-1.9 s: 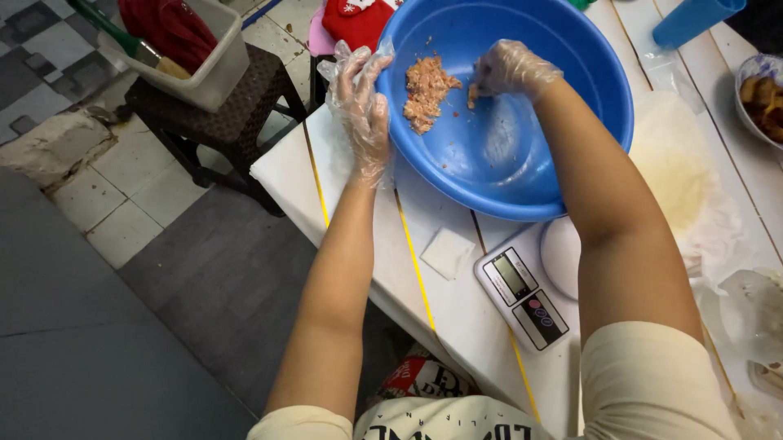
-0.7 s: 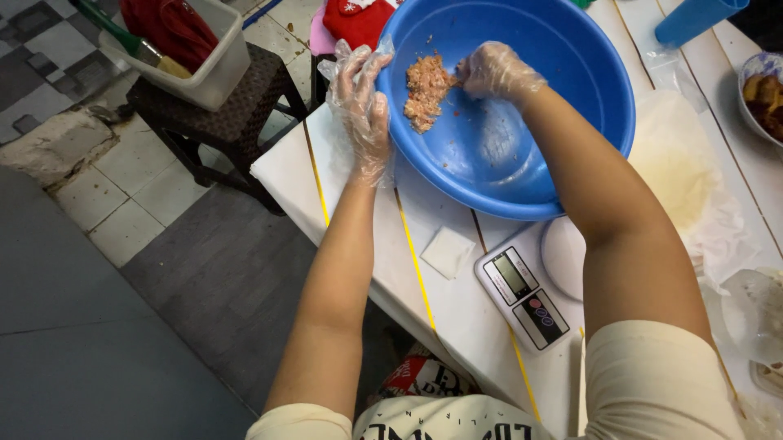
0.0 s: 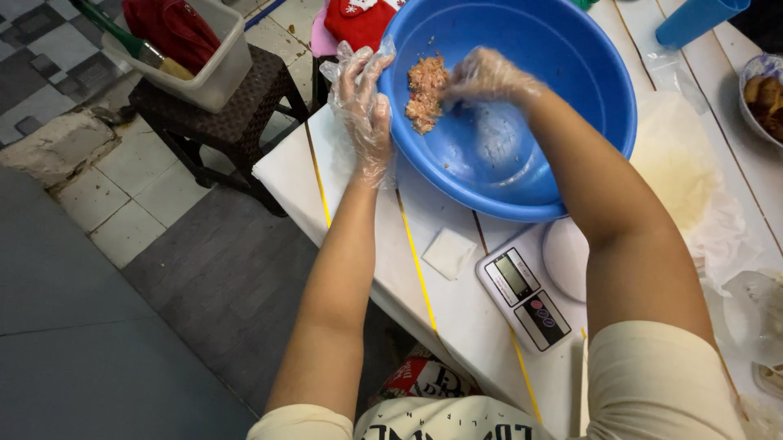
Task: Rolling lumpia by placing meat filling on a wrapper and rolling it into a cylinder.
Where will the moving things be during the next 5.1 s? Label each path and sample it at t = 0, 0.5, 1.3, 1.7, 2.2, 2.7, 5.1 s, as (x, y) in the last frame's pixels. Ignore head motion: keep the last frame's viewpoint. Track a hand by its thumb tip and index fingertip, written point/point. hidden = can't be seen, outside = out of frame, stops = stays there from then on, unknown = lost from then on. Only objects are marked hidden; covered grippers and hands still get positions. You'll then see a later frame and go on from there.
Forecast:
small lump of meat filling: hidden hidden hidden hidden hidden (456, 81) outside
left hand: (379, 94)/(390, 58) (377, 94)/(385, 58) (378, 96)/(387, 59) (379, 94)/(387, 59) (379, 94)/(391, 58) (378, 92)/(392, 57) (586, 428)/(587, 374)
right hand: (440, 98)/(449, 101) (437, 94)/(451, 102) (458, 84)/(476, 102) (473, 82)/(469, 82) (479, 92)/(480, 95) (438, 92)/(460, 91) outside

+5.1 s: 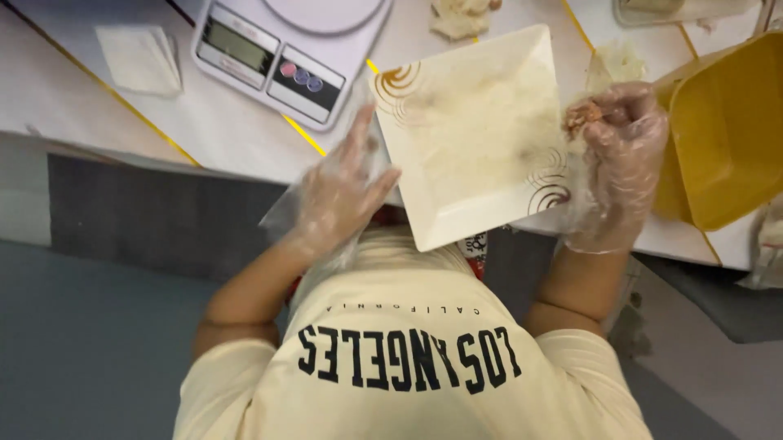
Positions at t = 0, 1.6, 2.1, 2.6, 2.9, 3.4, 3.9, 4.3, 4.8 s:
small lump of meat filling: (581, 117) (477, 158) (474, 159) (475, 158) (472, 163) (478, 163) (471, 153) (476, 157) (478, 159)
left hand: (390, 172)/(367, 114) (455, 147)/(453, 149) (465, 159)/(459, 163) (470, 156)/(457, 163) (459, 164)/(455, 164) (468, 162)/(460, 161) (471, 145)/(464, 143) (474, 154)/(464, 147) (480, 151)/(473, 142)
right hand: (584, 127)/(607, 102) (500, 154)/(502, 150) (475, 173)/(479, 161) (479, 166)/(474, 155) (488, 171)/(481, 165) (476, 165)/(475, 157) (471, 163)/(478, 157) (478, 163)/(479, 158) (473, 158)/(483, 157)

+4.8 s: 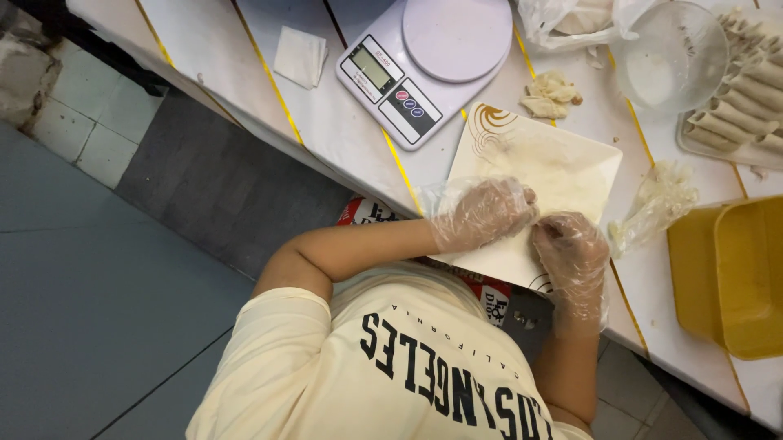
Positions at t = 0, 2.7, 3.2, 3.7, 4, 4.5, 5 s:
small lump of meat filling: (535, 220) (519, 212) (515, 214) (514, 214) (513, 215) (527, 229) (531, 225)
left hand: (534, 220)/(529, 210) (460, 182)/(474, 168) (505, 216)/(506, 209) (497, 215)/(495, 209) (497, 213)/(495, 210) (514, 228)/(509, 228) (520, 230)/(510, 224)
right hand: (531, 218)/(541, 219) (702, 42)/(700, 22) (520, 215)/(519, 214) (525, 225)/(518, 222) (538, 226)/(536, 222) (539, 230)/(534, 233) (537, 225)/(539, 215)

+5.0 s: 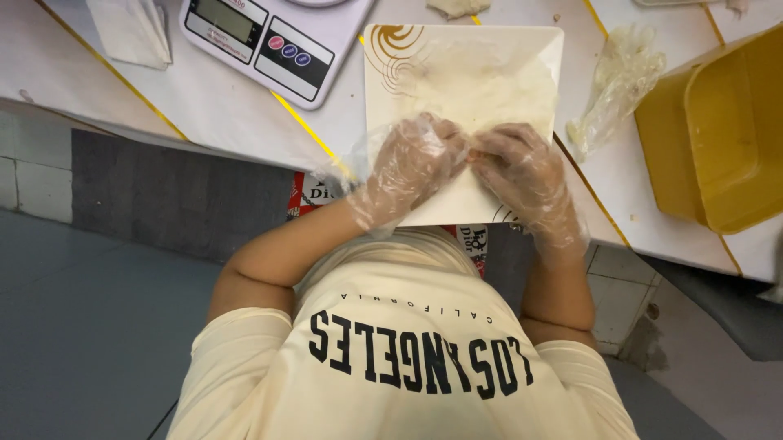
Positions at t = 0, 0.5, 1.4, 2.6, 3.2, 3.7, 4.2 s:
left hand: (467, 160)/(454, 156) (449, 149)/(437, 151) (459, 156)/(451, 160) outside outside outside outside
right hand: (476, 154)/(473, 143) (489, 158)/(489, 141) (471, 158)/(472, 149) outside outside outside outside

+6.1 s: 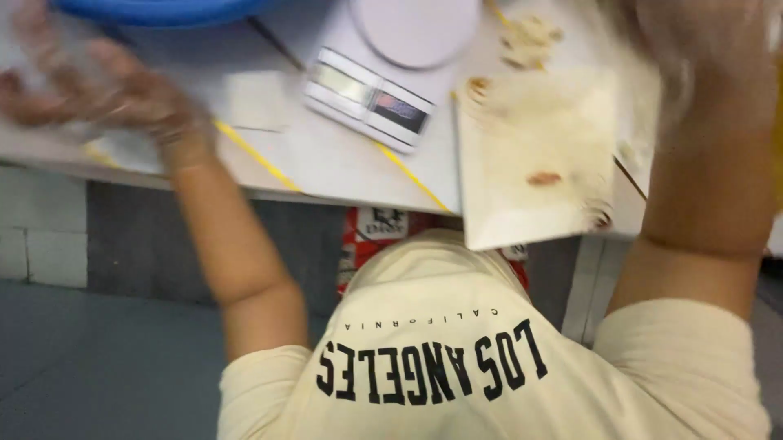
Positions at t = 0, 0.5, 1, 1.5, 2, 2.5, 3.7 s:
small lump of meat filling: hidden (592, 171) (579, 178) (564, 179) (559, 178) (557, 178) (565, 176)
left hand: (92, 50)/(33, 30) (539, 173)/(529, 171) (531, 187)/(521, 185) (536, 187)/(527, 183) (536, 186)/(527, 183) (532, 184)/(525, 186) (549, 183)/(540, 184)

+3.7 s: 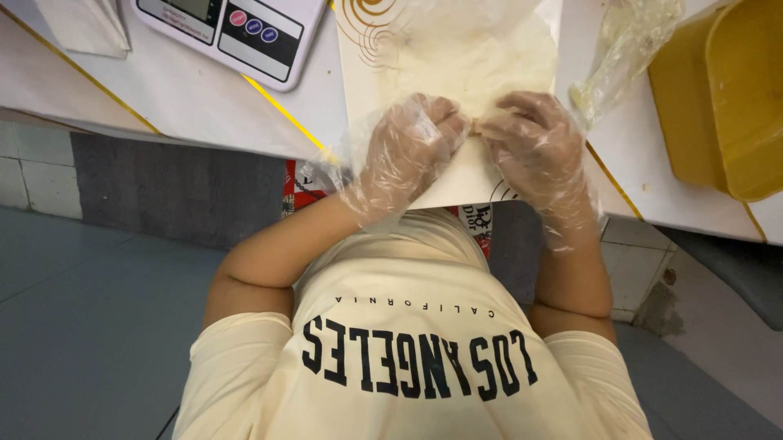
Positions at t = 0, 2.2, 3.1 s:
left hand: (465, 133)/(453, 135) (346, 85)/(338, 65) (387, 126)/(410, 114)
right hand: (491, 121)/(484, 126) (400, 144)/(396, 119) (459, 109)/(458, 109)

